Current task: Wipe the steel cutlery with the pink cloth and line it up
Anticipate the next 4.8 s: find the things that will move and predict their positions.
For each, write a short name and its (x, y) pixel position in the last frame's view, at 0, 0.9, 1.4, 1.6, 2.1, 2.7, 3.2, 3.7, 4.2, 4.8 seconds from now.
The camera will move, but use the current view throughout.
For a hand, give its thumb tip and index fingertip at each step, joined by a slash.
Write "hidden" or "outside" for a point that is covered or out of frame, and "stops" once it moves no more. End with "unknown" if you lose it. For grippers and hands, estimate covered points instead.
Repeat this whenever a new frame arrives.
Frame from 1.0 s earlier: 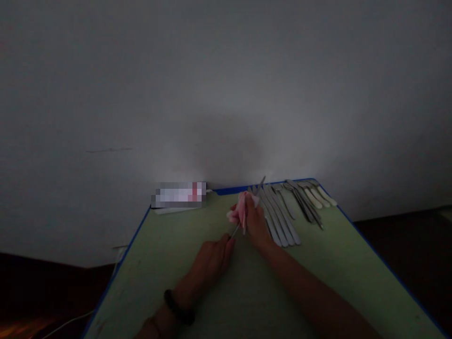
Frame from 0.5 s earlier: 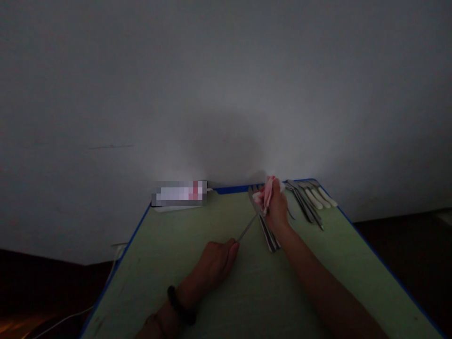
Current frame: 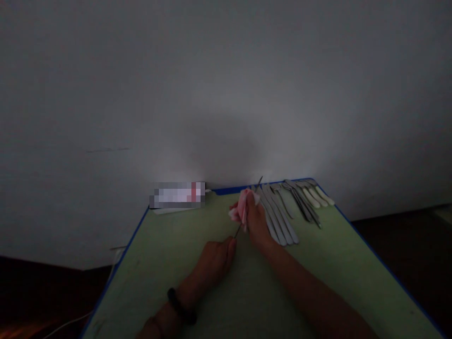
steel table knife: (244, 218) (241, 216) (257, 220) (253, 217) (250, 216) (237, 214) (245, 219) (247, 207) (235, 204) (246, 214)
pink and white striped cloth: (244, 207) (236, 215) (270, 195) (265, 196) (250, 205) (228, 218) (262, 193) (249, 200) (221, 223) (251, 199)
left hand: (234, 240)/(234, 251) (234, 241)/(233, 249) (241, 249)/(234, 264) (234, 243)/(224, 267) (230, 236)/(220, 259) (226, 231)/(220, 255) (227, 236)/(218, 268) (224, 234)/(231, 244) (221, 230)/(220, 250) (232, 245)/(229, 266)
right hand: (249, 193)/(234, 209) (243, 199)/(231, 215) (275, 180)/(266, 189) (273, 181)/(264, 187) unknown

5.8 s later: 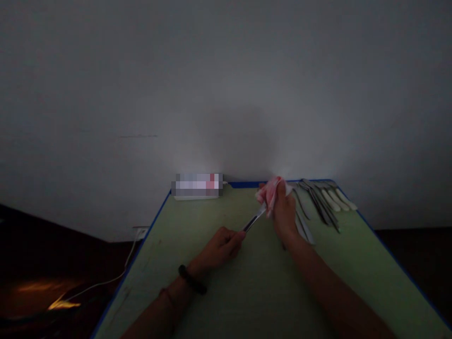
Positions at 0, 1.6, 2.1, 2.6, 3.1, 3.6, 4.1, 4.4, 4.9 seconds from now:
steel table knife: (263, 211) (255, 203) (263, 207) (268, 207) (261, 207) (272, 206) (258, 204) (270, 210) (255, 211)
pink and white striped cloth: (273, 193) (248, 208) (267, 196) (283, 188) (270, 193) (293, 183) (253, 205) (288, 188) (254, 205)
left hand: (245, 232)/(232, 256) (238, 232)/(237, 234) (246, 235)/(241, 242) (246, 233)/(245, 234) (246, 232)/(244, 235) (249, 236)/(245, 241) (246, 234)/(244, 237) (250, 238)/(247, 244) (247, 228)/(240, 251)
right hand: (285, 182)/(263, 192) (253, 197)/(244, 204) (272, 185)/(261, 196) (294, 179)/(275, 189) (278, 184)/(263, 192) (305, 173)/(282, 183) (265, 191)/(253, 199) (299, 173)/(284, 181) (263, 193)/(246, 203)

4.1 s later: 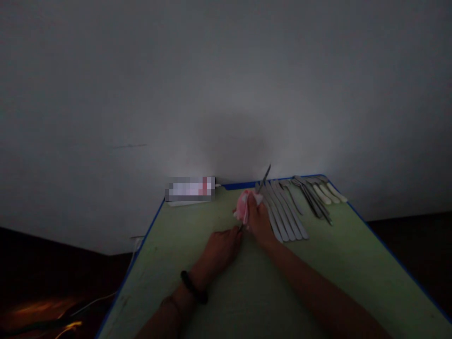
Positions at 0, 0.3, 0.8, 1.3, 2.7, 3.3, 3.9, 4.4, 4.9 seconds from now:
steel table knife: (251, 204) (263, 209) (247, 210) (257, 208) (253, 209) (248, 205) (259, 214) (259, 210) (226, 214)
pink and white striped cloth: (246, 205) (278, 186) (246, 205) (273, 189) (264, 193) (240, 214) (272, 190) (274, 188) (247, 213)
left hand: (241, 234)/(239, 237) (245, 238)/(242, 244) (240, 228)/(235, 251) (242, 234)/(234, 258) (243, 234)/(235, 258) (236, 225)/(236, 239) (245, 240)/(243, 243) (242, 236)/(240, 240) (214, 242)/(214, 253)
right hand: (256, 190)/(246, 199) (288, 171)/(274, 179) (254, 192)/(239, 204) (278, 175)/(267, 182) (270, 182)/(257, 194) (246, 199)/(236, 210) (277, 178)/(265, 190) (286, 174)/(267, 186) (236, 221)/(237, 215)

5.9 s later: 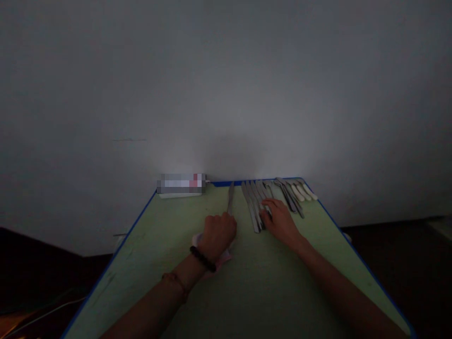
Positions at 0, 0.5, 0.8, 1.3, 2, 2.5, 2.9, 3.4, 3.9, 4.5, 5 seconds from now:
steel table knife: (230, 207) (238, 214) (245, 209) (243, 205) stops
pink and white striped cloth: (214, 250) (214, 250) (214, 250) (214, 250) (219, 233) (247, 230) (230, 234) (225, 235) (219, 230) (217, 246) (215, 229)
left hand: (231, 222)/(230, 228) (239, 210)/(237, 199) (244, 207)/(242, 194) (228, 219)/(228, 212) (214, 232)/(219, 235) (235, 228)/(236, 223) (220, 227)/(224, 213) (216, 244)/(213, 221) (201, 230)/(209, 216) (207, 236)/(216, 230) (192, 220)/(193, 216)
right hand: (263, 211)/(260, 205) (270, 215)/(266, 205) (265, 219)/(263, 207) (259, 225)/(256, 214) (238, 235)/(228, 224) (260, 218)/(258, 216) (249, 231)/(242, 219) (236, 245)/(230, 237) (227, 234)/(225, 234) (217, 228)/(223, 251) (239, 214)/(239, 216)

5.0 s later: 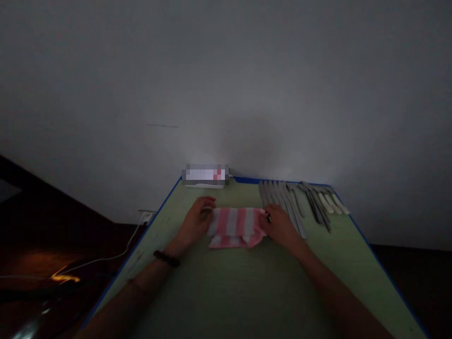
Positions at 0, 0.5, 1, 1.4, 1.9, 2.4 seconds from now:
left hand: (214, 213)/(216, 209) (226, 236)/(236, 222) (222, 231)/(232, 221) (223, 233)/(232, 216) (230, 220)/(236, 205) (227, 217)/(233, 203)
right hand: (262, 216)/(260, 217) (255, 234)/(248, 227) (251, 228)/(245, 222) (259, 225)/(247, 218) (241, 223)/(242, 208) (242, 224)/(242, 209)

